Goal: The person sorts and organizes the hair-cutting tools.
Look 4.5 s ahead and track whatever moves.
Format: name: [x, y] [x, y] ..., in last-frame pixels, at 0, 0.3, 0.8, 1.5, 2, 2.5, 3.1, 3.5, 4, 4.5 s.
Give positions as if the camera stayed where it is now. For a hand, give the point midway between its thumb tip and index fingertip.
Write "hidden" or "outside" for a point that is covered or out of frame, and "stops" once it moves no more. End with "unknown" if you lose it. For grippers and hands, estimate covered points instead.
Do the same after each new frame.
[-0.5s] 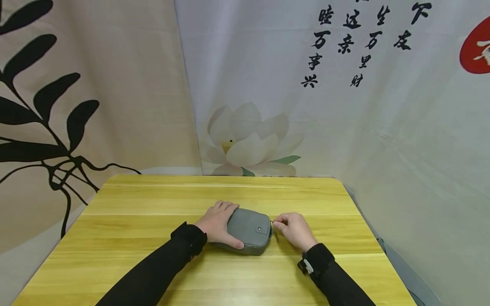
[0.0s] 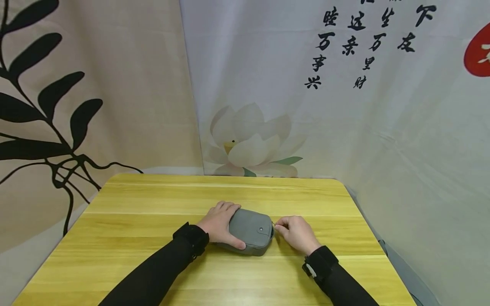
right hand: [272, 229] [272, 230] [273, 230] [270, 224] [272, 230] [273, 236] [273, 241] [273, 244] [271, 251] [270, 255]

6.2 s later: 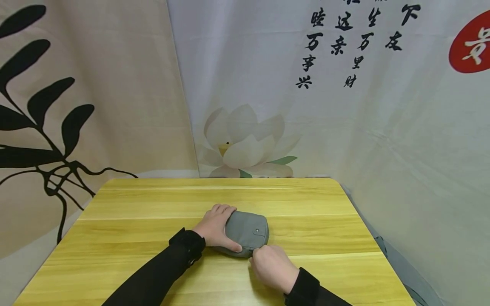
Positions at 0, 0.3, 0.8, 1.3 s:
right hand: [252, 263] [246, 269] [242, 277] [247, 282]

